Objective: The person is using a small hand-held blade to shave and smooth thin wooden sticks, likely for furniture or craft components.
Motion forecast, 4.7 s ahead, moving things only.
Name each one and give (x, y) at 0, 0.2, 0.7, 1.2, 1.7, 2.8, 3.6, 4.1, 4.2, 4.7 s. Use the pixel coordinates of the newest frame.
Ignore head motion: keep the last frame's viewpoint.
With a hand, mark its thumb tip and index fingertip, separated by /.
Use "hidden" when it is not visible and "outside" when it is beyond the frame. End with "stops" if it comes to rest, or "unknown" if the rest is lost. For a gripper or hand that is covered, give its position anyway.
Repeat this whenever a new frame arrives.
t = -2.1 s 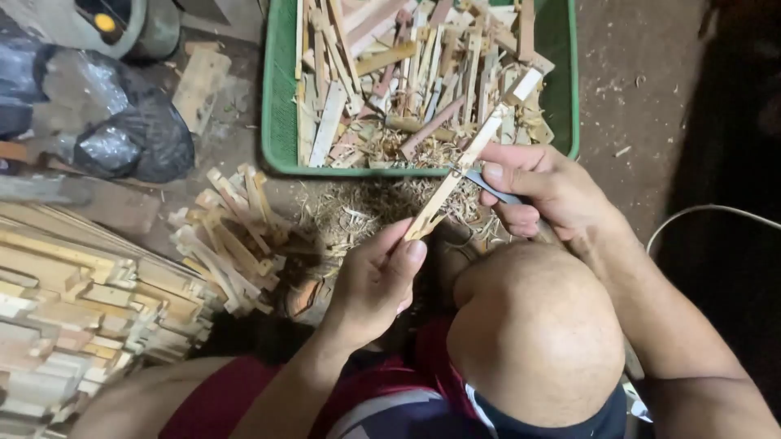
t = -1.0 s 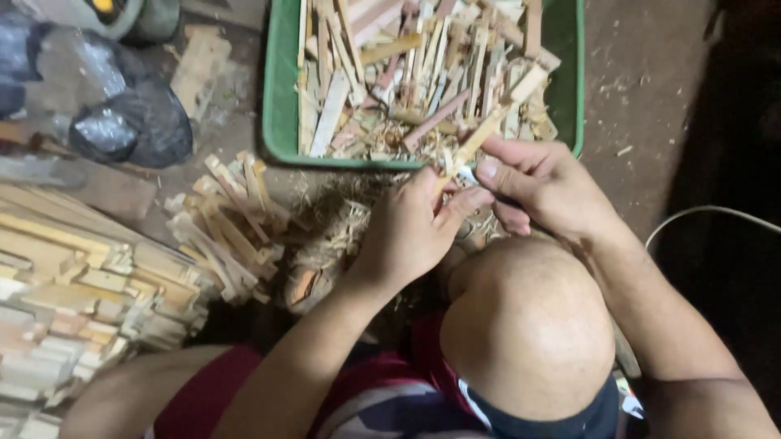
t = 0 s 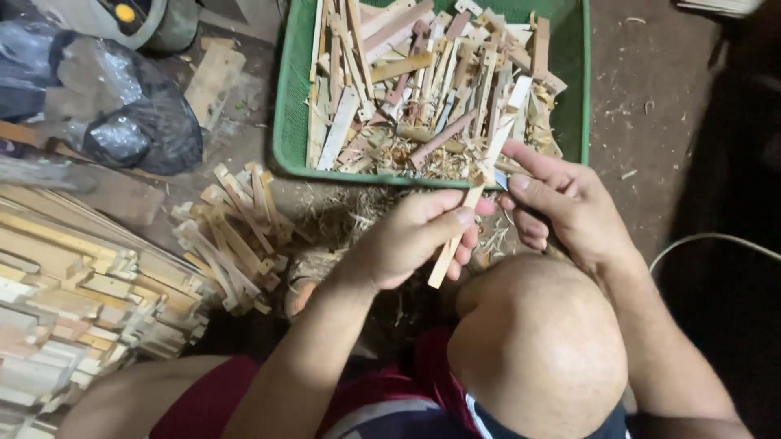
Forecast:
long-handled carving knife: (525, 205) (524, 187) (507, 217) (507, 213) (543, 188) (507, 208) (508, 199) (491, 199) (495, 189) (491, 204)
pale notched wooden stick: (480, 183) (461, 188) (465, 189) (465, 183) (435, 164) (459, 178) (449, 165) (447, 183) (444, 192) (450, 177)
left hand: (469, 200)/(478, 220) (441, 227)/(448, 218) (436, 229)/(450, 228) (500, 197)/(465, 216) (453, 178)/(466, 176) (494, 183)/(480, 217) (475, 185)/(477, 187) (479, 187)/(450, 217) (472, 188)/(445, 223) (479, 190)/(452, 210)
right hand: (520, 173)/(501, 148) (519, 168)/(497, 147) (496, 193)/(475, 165) (498, 187)/(478, 154) (546, 137)/(509, 137) (504, 177)/(486, 146) (498, 174)/(494, 119) (490, 183)/(505, 105) (502, 173)/(499, 114) (486, 181)/(507, 100)

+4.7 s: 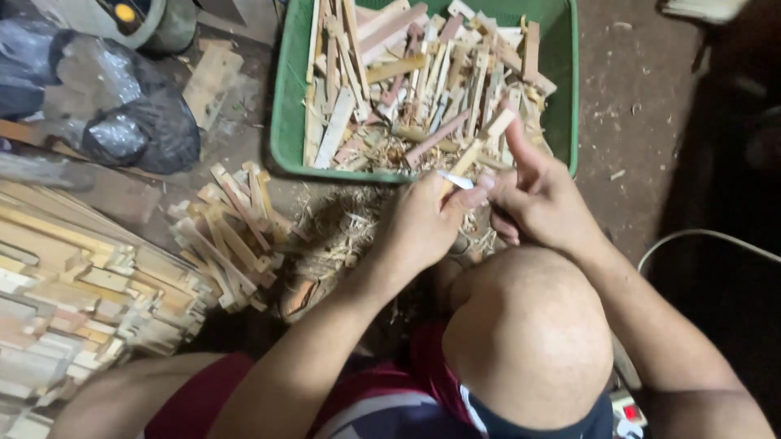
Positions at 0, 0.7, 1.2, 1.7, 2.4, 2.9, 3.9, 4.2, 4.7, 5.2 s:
long-handled carving knife: (493, 205) (515, 192) (506, 214) (513, 210) (518, 209) (519, 209) (528, 196) (536, 193) (531, 189) (511, 185)
pale notched wooden stick: (454, 178) (460, 206) (452, 184) (438, 215) (444, 214) (451, 207) (451, 198) (463, 200) (465, 202) (439, 193)
left hand: (483, 190)/(455, 210) (483, 220)/(475, 231) (446, 213)/(435, 216) (421, 250)/(410, 239) (414, 262)/(407, 247) (416, 256)/(411, 230) (376, 190)/(393, 203) (369, 194)/(395, 199) (410, 242)/(408, 242) (380, 201)/(370, 209)
right hand: (488, 182)/(510, 105) (510, 161)/(495, 156) (491, 184)/(471, 153) (503, 177)/(482, 161) (508, 182)/(491, 187) (509, 180)/(502, 188) (515, 166)/(495, 159) (529, 160)/(506, 158) (524, 156)/(504, 154) (505, 153)/(493, 163)

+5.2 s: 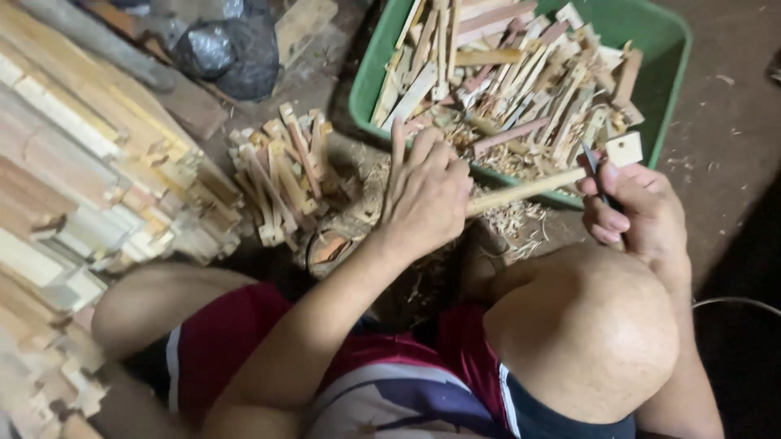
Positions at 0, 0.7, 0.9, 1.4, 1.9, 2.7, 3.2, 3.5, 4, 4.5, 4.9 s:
long-handled carving knife: (608, 200) (607, 194) (575, 191) (593, 218) (633, 182) (579, 125) (722, 161) outside (677, 262) (663, 257) (670, 253)
pale notched wooden stick: (531, 189) (294, 153) hidden hidden hidden hidden hidden hidden hidden hidden hidden
yellow notched wooden stick: hidden hidden hidden hidden hidden hidden (610, 90) (615, 118) (538, 148) (532, 142) (522, 147)
left hand: (470, 182)/(456, 188) (318, 185)/(301, 179) (384, 189)/(372, 194) (600, 216)/(581, 226) (519, 162)/(508, 166) (492, 141)/(490, 140) (620, 119)/(617, 49) (636, 129)/(640, 115) (659, 178)/(597, 153) (652, 181)/(583, 165) (634, 183)/(560, 178)
right hand: (611, 167)/(595, 174) (606, 147)/(584, 131) (567, 134)/(552, 120) (579, 164)/(571, 169) (622, 108)/(626, 127) (557, 58)/(565, 64) (679, 82)/(673, 71) outside/(768, 181) (686, 183)/(669, 158) (649, 183)/(638, 151) (676, 178)/(662, 148)

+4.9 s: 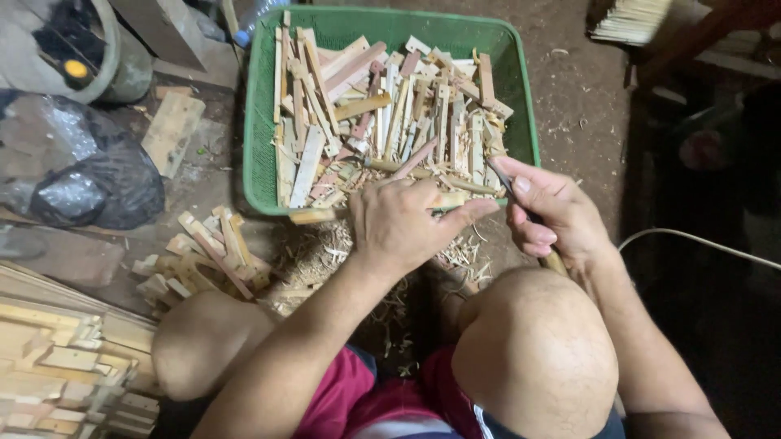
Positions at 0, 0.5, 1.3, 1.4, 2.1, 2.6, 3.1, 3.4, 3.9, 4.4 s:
long-handled carving knife: (547, 251) (540, 255) (547, 264) (558, 258) (544, 256) (548, 263) (538, 266) (547, 263) (540, 267) (544, 255)
yellow notched wooden stick: (378, 207) (469, 214) (463, 214) (426, 202) (429, 185) (389, 209) (376, 208) (372, 207) (367, 204) (437, 230)
left hand: (482, 212)/(428, 219) (471, 191)/(466, 174) (451, 200)/(456, 179) (398, 187)/(397, 164) (353, 204)/(357, 202) (475, 213)/(431, 192) (475, 210)/(426, 195) (478, 215)/(423, 206) (453, 204)/(429, 194) (437, 210)/(451, 224)
right hand: (524, 183)/(503, 159) (502, 187)/(489, 155) (513, 191)/(492, 162) (540, 180)/(520, 144) (526, 185)/(506, 172) (513, 195)/(495, 164) (489, 202)/(468, 177) (514, 192)/(493, 160) (490, 209)/(465, 188) (509, 186)/(497, 191)

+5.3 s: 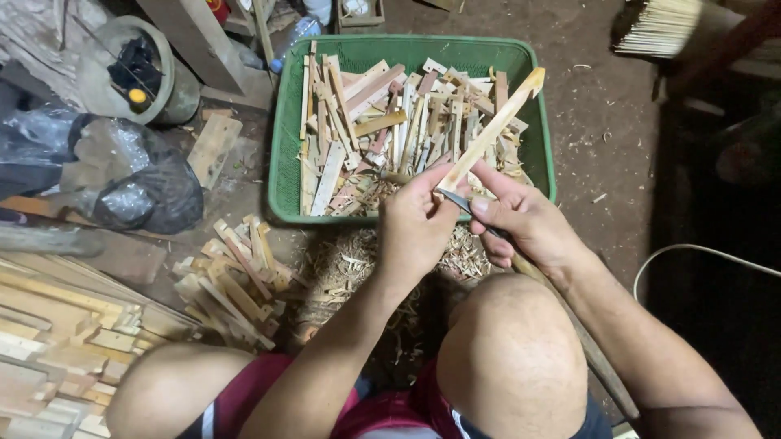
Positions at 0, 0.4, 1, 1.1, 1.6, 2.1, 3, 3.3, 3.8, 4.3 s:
long-handled carving knife: (522, 263) (533, 257) (535, 251) (525, 247) (474, 218) (473, 213) (558, 218) (572, 242) (556, 268) (545, 272)
yellow notched wooden stick: (491, 132) (474, 174) (409, 220) (417, 230) (363, 229) (256, 236) hidden hidden hidden hidden
pink notched wooden stick: (434, 166) (434, 166) (434, 166) (434, 166) (434, 166) (434, 166) (450, 161) (463, 217) (404, 220) (376, 223)
left hand: (453, 199)/(450, 165) (431, 231)/(431, 198) (360, 288)/(364, 257) (380, 290)/(394, 279) (367, 233)/(376, 227) (295, 255)/(288, 248) (425, 193)/(421, 202) (514, 186)/(518, 193) (496, 217)/(460, 212) (487, 231)/(429, 223)
right hand: (479, 206)/(473, 160) (491, 198)/(474, 175) (504, 184)/(483, 174) (492, 184)/(489, 196) (422, 159)/(404, 150) (434, 154)/(420, 154) (540, 153)/(525, 145) (536, 176)/(512, 160) (512, 207)/(493, 179) (495, 213)/(470, 196)

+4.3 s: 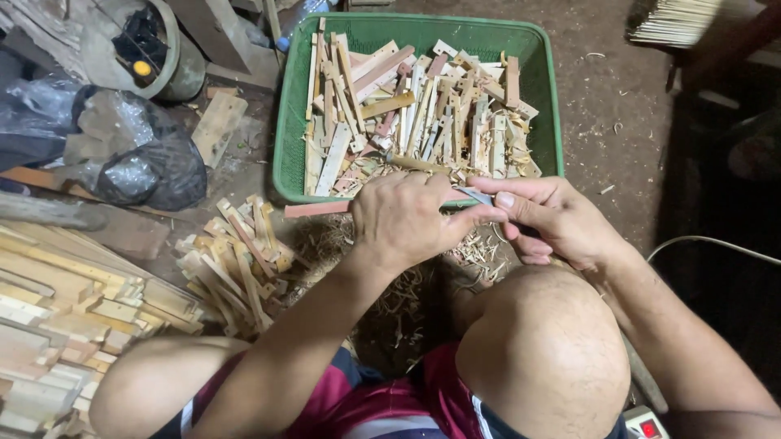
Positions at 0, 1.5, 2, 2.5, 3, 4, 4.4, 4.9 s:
long-handled carving knife: (555, 260) (560, 243) (557, 246) (556, 248) (546, 251) (549, 246) (550, 248) (556, 248)
pink notched wooden stick: (381, 204) (400, 161) (456, 209) (422, 195) (385, 203) (463, 194) (410, 192) (388, 207)
left hand: (498, 213)/(436, 206) (358, 114)/(381, 120) (434, 233)/(426, 205) (483, 195)/(457, 165) (484, 198)/(434, 205) (503, 184)/(487, 189) (474, 181)/(469, 175) (453, 200)/(443, 198)
right hand: (505, 198)/(479, 180) (541, 171)/(517, 137) (524, 173)/(507, 175) (518, 180)/(504, 146) (496, 193)/(474, 168) (517, 175)/(491, 149) (518, 182)/(501, 145) (520, 179)/(500, 148)

